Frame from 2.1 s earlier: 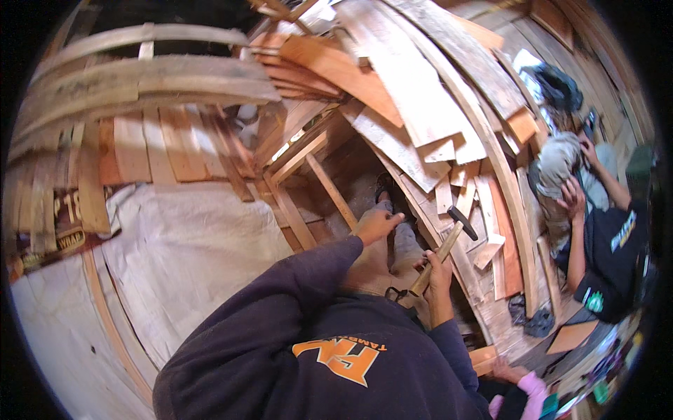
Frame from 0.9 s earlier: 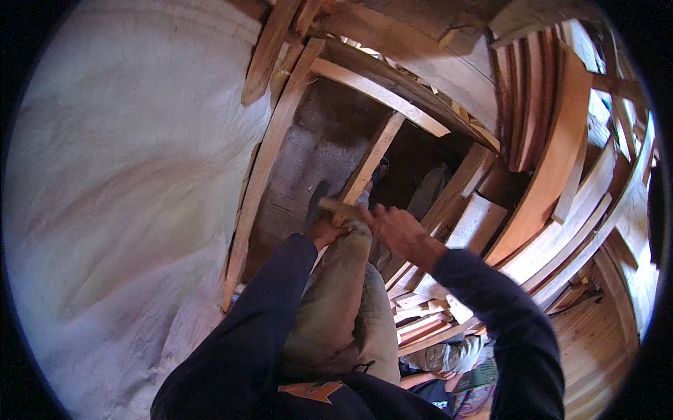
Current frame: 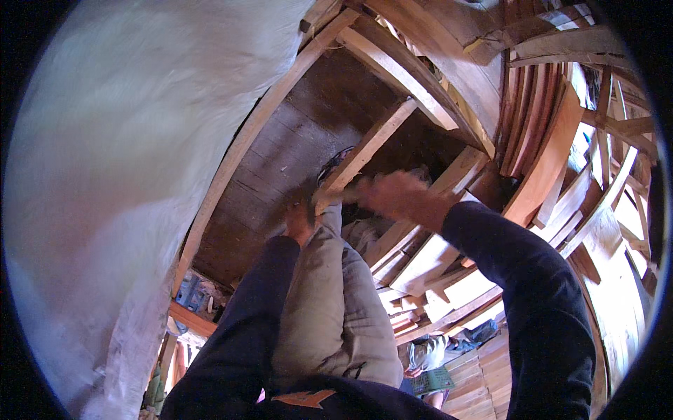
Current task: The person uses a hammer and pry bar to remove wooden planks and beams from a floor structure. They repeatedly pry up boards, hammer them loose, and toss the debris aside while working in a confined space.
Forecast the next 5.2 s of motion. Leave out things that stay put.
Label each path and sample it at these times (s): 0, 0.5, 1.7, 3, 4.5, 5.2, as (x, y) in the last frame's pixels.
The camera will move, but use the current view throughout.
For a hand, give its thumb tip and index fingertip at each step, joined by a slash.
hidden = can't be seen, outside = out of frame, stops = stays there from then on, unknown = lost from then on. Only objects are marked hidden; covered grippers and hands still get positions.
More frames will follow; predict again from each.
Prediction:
wooden-handled hammer: (336, 196) (341, 183) (376, 100) (373, 184) (414, 100) (433, 164)
right hand: (376, 188)/(377, 181) (381, 181)/(387, 162) (403, 125)/(415, 118) (395, 204)/(401, 191) (433, 128)/(442, 118) (419, 176)/(417, 183)

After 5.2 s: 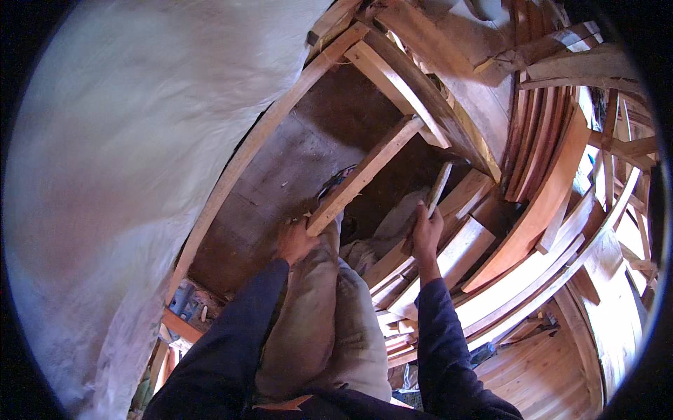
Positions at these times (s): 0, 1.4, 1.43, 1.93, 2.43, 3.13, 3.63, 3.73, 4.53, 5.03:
wooden-handled hammer: (439, 189) (376, 84) (375, 83) (395, 76) (411, 64) (389, 74) (381, 76) (403, 74) (362, 99) (383, 147)
short pale plank with a nail: (400, 90) (400, 90) (400, 90) (400, 90) (400, 90) (400, 90) (400, 90) (400, 90) (386, 116) (374, 165)
left hand: (317, 241)/(305, 221) (319, 236)/(308, 216) (319, 236)/(308, 216) (322, 237)/(309, 214) (324, 218)/(311, 202) (305, 179)/(302, 178) (305, 189)/(300, 188) (304, 183)/(301, 184) (303, 195)/(300, 197) (331, 100)/(335, 103)
right hand: (423, 201)/(421, 208) (361, 106)/(368, 114) (361, 109)/(367, 118) (377, 108)/(378, 117) (394, 93)/(393, 108) (377, 71)/(384, 82) (361, 105)/(368, 109) (385, 99)/(387, 103) (350, 125)/(353, 127) (366, 175)/(370, 176)

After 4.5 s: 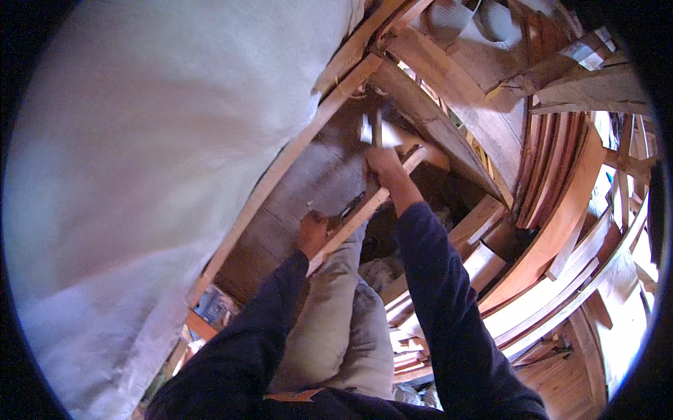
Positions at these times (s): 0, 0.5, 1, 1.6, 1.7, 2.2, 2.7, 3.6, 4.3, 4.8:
wooden-handled hammer: (376, 128) (395, 177) (400, 255) (378, 280) (375, 282) (374, 301) (362, 319) (370, 352) (369, 351) (375, 359)
short pale plank with a nail: (402, 141) (393, 188) (384, 223) (384, 223) (384, 223) (384, 223) (385, 220) (357, 284) (360, 306) (410, 329)
left hand: (322, 218)/(321, 219) (347, 129)/(352, 131) (348, 86)/(354, 88) (340, 81)/(345, 83) (340, 80)/(343, 82) (384, 205)/(376, 201) (371, 213)/(377, 204) (313, 311)/(307, 295) (283, 337)/(287, 311) (333, 373)/(337, 335)
right hand: (365, 154)/(369, 155) (378, 204)/(382, 204) (386, 280)/(389, 276) (366, 302)/(369, 297) (362, 305)/(365, 300) (360, 323)/(363, 319) (349, 337)/(352, 330) (358, 368)/(364, 362) (354, 360)/(364, 360) (371, 363)/(383, 359)

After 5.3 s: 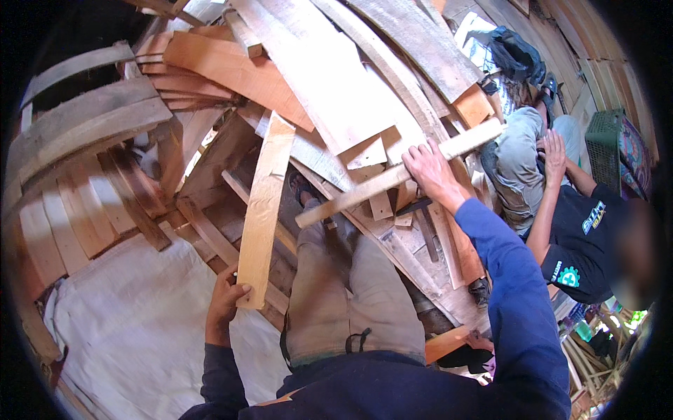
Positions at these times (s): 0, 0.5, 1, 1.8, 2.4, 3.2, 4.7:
wooden-handled hammer: (425, 229) (425, 229) (424, 227) (422, 224) (428, 236) (488, 108) (437, 217)
short pale plank with a nail: (265, 208) (273, 201) (358, 208) (369, 202) (384, 144) (381, 153) (364, 160)
long rough beam with a splintered end: (400, 173) (401, 179) (420, 167) stops
left hand: (247, 286)/(252, 263) (259, 280)/(265, 254) (338, 275)/(339, 252) (355, 226)/(375, 220) (370, 146)/(399, 157) (366, 165)/(389, 160) (362, 243)/(352, 213)
right hand: (415, 166)/(412, 161) (418, 177)/(409, 165) (388, 188)/(388, 176) (423, 242)/(434, 232) (424, 250)/(434, 237) (472, 147)/(476, 134) (432, 232)/(448, 222)

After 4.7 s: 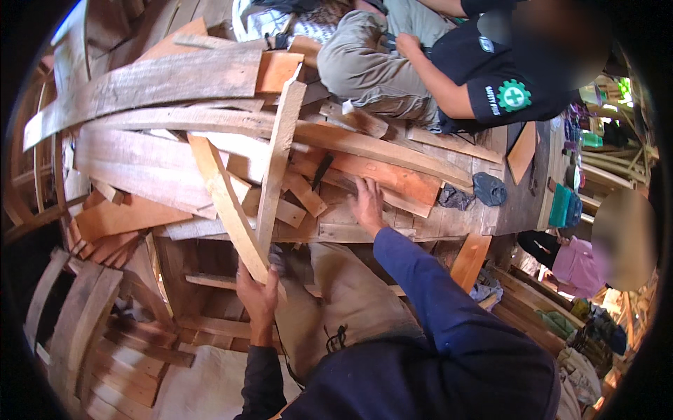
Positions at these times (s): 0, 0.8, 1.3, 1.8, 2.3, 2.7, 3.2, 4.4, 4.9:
short pale plank with a nail: (227, 207) (303, 224) (308, 240) (330, 216) (390, 185) (388, 178) (370, 169) (391, 180) (391, 180)
left hand: (273, 267)/(249, 252) (311, 241)/(309, 241) (301, 246)/(293, 248) (276, 222)/(286, 221) (311, 227)/(315, 226) (353, 187)/(356, 186) (396, 173)/(392, 168) unknown
right hand: (348, 196)/(355, 176) (335, 261)/(334, 227) (320, 262)/(329, 239) (334, 227)/(341, 208) (399, 196)/(403, 176) (401, 183)/(403, 162) (399, 169)/(392, 165) (388, 179)/(398, 169) (352, 172)/(352, 163)

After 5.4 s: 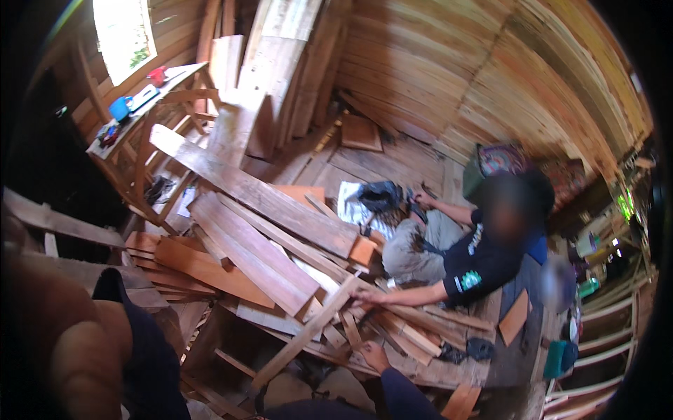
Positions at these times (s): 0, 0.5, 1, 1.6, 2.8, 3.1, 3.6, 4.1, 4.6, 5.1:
green-handled pincers: hidden hidden hidden hidden (476, 214) (476, 214) (476, 214) (446, 193) (444, 219) (324, 299)
left hand: (160, 196)/(150, 160) (272, 346)/(269, 340) (250, 348)/(247, 345) (356, 392)/(355, 387) outside outside/(482, 418) (436, 405)/(439, 397) (324, 340)/(326, 343) (308, 368)/(310, 369) (285, 348)/(274, 337)
right hand: (360, 348)/(363, 346) (359, 354)/(361, 351) (358, 348)/(357, 348) (369, 355)/(372, 357) (367, 350)/(368, 351) (369, 346)/(369, 349) (431, 255)/(433, 250) (448, 205)/(466, 194) (434, 200)/(448, 194) (323, 277)/(326, 266)

